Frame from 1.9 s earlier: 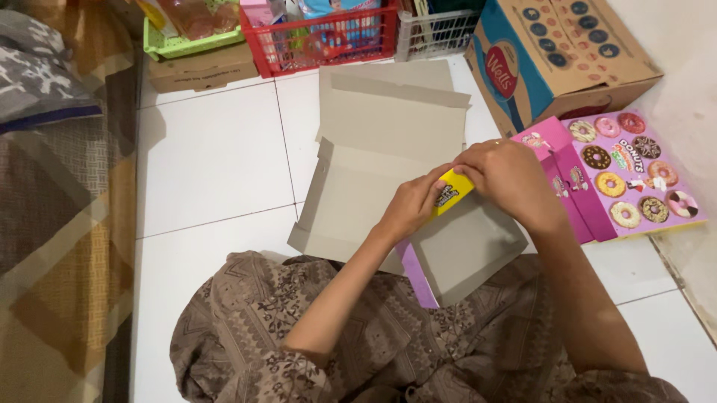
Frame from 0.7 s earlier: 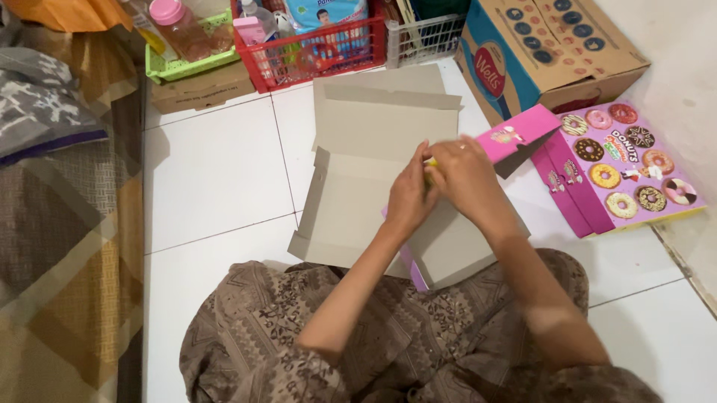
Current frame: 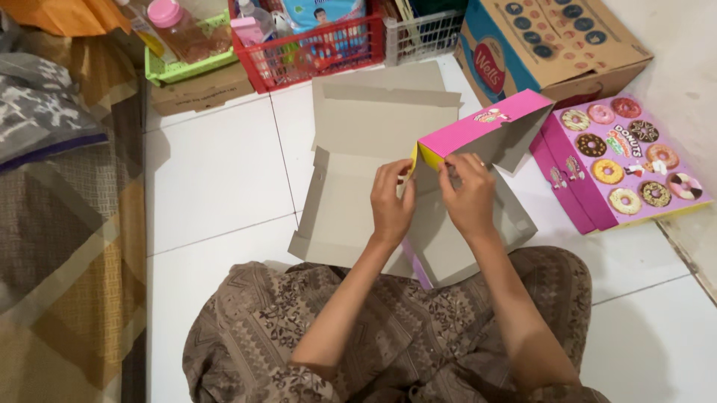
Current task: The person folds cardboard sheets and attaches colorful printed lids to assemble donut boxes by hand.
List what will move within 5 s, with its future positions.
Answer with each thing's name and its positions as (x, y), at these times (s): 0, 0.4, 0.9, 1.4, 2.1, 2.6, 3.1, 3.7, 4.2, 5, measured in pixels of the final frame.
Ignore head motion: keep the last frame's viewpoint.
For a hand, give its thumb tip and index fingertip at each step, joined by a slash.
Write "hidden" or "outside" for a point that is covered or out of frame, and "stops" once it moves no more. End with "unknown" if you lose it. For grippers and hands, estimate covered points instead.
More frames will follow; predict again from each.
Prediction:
pink cardboard donut box: (473, 188) (472, 186) (474, 189) (469, 183) (414, 182) (406, 211) (401, 206) (400, 201) (577, 148) (605, 145)
left hand: (412, 177)/(409, 159) (409, 169)/(406, 155) (414, 171)/(407, 159) (418, 185)/(429, 167) (343, 163)/(355, 130) (334, 217)/(335, 192) (340, 218)/(327, 215) (341, 226)/(341, 227) (532, 155)/(504, 137) (585, 173)/(545, 163)
right hand: (442, 165)/(444, 158) (435, 173)/(435, 168) (425, 178)/(425, 168) (435, 172)/(434, 163) (494, 172)/(498, 160) (482, 203)/(472, 213) (463, 220)/(461, 218) (461, 230)/(463, 225) (613, 218)/(624, 220) (636, 212)/(641, 215)

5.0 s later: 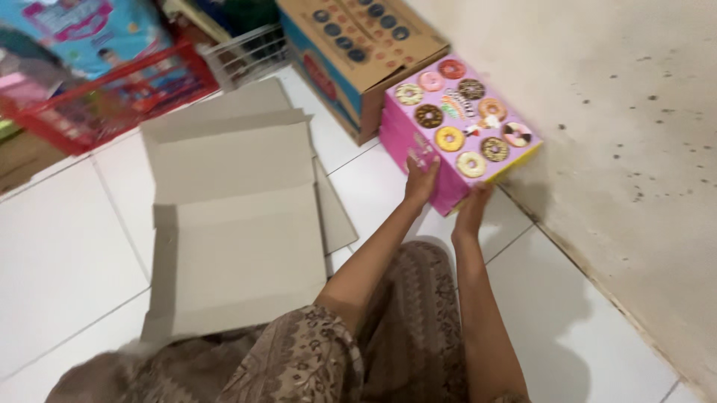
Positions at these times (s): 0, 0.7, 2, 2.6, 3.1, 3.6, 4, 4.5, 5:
pink cardboard donut box: (459, 121) (480, 116) stops
pink cardboard donut box: (235, 218) (248, 220) (235, 197) (246, 195) (251, 197) (252, 197) (251, 201) (254, 196) (250, 186)
left hand: (438, 159)/(407, 155) (196, 275)/(196, 280) (253, 268)/(245, 261) (254, 269)/(257, 267) (259, 274)/(258, 272) (237, 278)/(228, 265) (192, 268)/(188, 254) (337, 270)/(331, 267) (294, 231)/(294, 237)
right hand: (485, 185)/(494, 183) (258, 321)/(258, 301) (259, 265)/(259, 259) (265, 269)/(265, 262) (273, 274)/(267, 268) (255, 270)/(253, 270) (277, 248)/(281, 246) (342, 241)/(348, 244) (325, 232)/(325, 237)

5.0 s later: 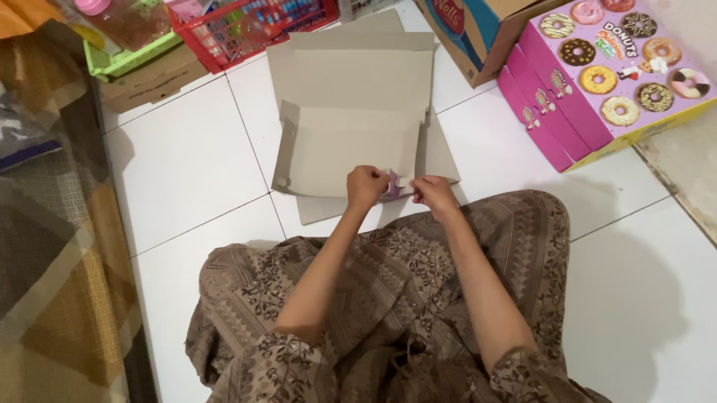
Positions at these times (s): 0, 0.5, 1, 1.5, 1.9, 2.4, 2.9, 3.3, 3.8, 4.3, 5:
pink cardboard donut box: (354, 121) (347, 125) (348, 128) (353, 135) (355, 143) (353, 139) (352, 146) (354, 151) (355, 143) (357, 140) (364, 148)
left hand: (386, 174)/(384, 180) (385, 175)/(386, 176) (390, 203)/(393, 201) (427, 141)/(408, 139) (401, 127)/(399, 126) (399, 141)/(398, 130) (407, 157)/(405, 153) (389, 179)/(377, 159) (310, 189)/(302, 179) (315, 192)/(308, 179) (318, 176)/(320, 181)
right hand: (413, 181)/(411, 186) (395, 179)/(394, 187) (397, 204)/(396, 206) (407, 158)/(411, 161) (421, 153)/(425, 159) (410, 140)/(409, 150) (405, 151)/(409, 160) (414, 151)/(413, 158) (304, 166)/(313, 158) (313, 153)/(310, 147) (320, 172)/(319, 172)

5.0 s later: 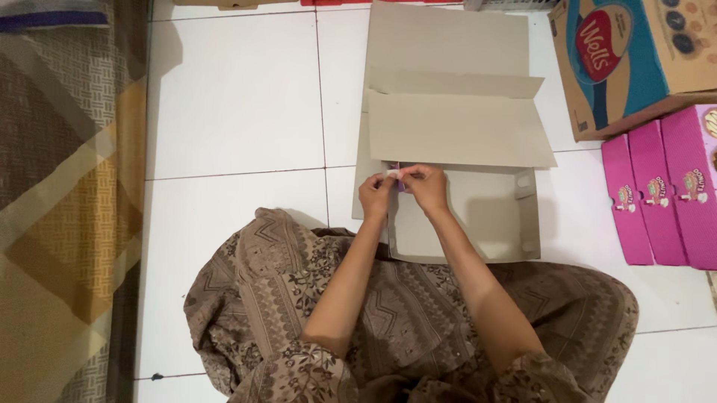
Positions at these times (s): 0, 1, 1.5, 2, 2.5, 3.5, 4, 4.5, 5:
pink cardboard donut box: (459, 168) (460, 179) (446, 179) (444, 185) (451, 186) (444, 170) (448, 169) (456, 172) (489, 204)
left hand: (393, 174)/(390, 178) (368, 138)/(369, 152) (386, 103)/(379, 103) (398, 115)/(398, 119) (389, 106)/(353, 92) (390, 88)/(391, 79) (420, 90)/(396, 69) (406, 94)/(395, 69) (425, 158)/(424, 143)
right hand: (401, 173)/(400, 173) (513, 137)/(521, 139) (518, 118)/(504, 124) (505, 127)/(496, 140) (511, 113)/(553, 87) (488, 87)/(498, 82) (465, 102)/(489, 78) (458, 68)/(475, 55) (495, 154)/(503, 141)

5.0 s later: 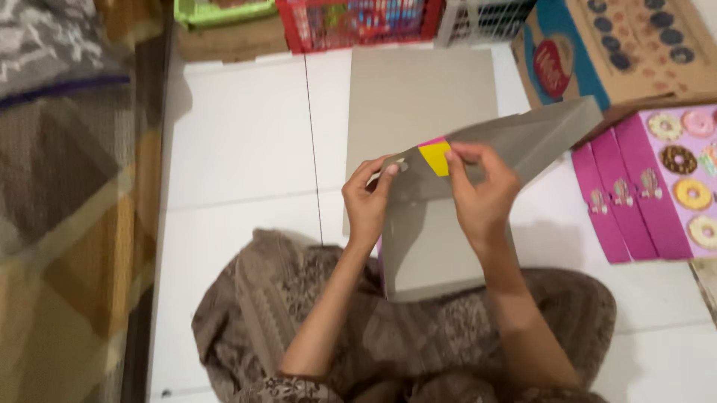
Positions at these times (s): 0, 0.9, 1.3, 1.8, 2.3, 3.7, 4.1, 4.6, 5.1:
pink cardboard donut box: (454, 201) (487, 236) (502, 233) (457, 200) (479, 174) (482, 191) (432, 177) (456, 164) (443, 192)
left hand: (395, 167)/(394, 154) (435, 228)/(454, 213) (446, 231)/(448, 206) (387, 134)/(398, 110) (540, 165)/(528, 153) (528, 199)/(523, 195) (500, 204)/(494, 180) (371, 141)/(379, 114) (350, 200)/(375, 179)
right hand: (451, 157)/(456, 145) (448, 209)/(455, 200) (455, 203)/(453, 193) (506, 214)/(537, 219) (516, 173)/(571, 146) (530, 205)/(541, 197) (519, 182)/(527, 170) (560, 116)/(563, 101) (519, 218)/(523, 195)

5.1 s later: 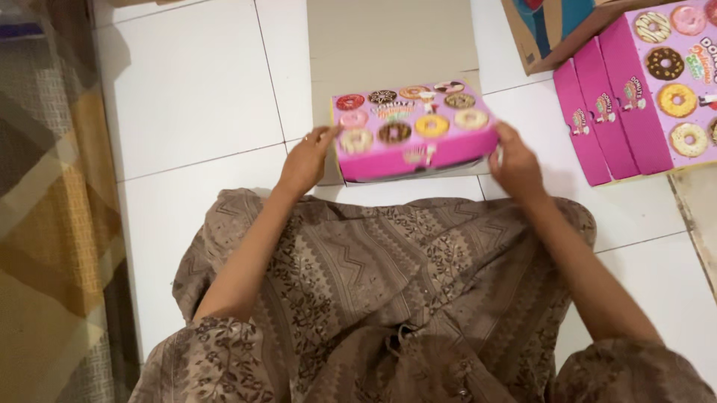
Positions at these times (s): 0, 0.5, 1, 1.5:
left hand: (316, 151)/(339, 124) (359, 158)/(351, 165) (352, 153)/(348, 171) (359, 158)/(346, 178)
right hand: (494, 148)/(496, 121) (481, 138)/(483, 129) (481, 144)/(473, 149) (477, 153)/(470, 157)

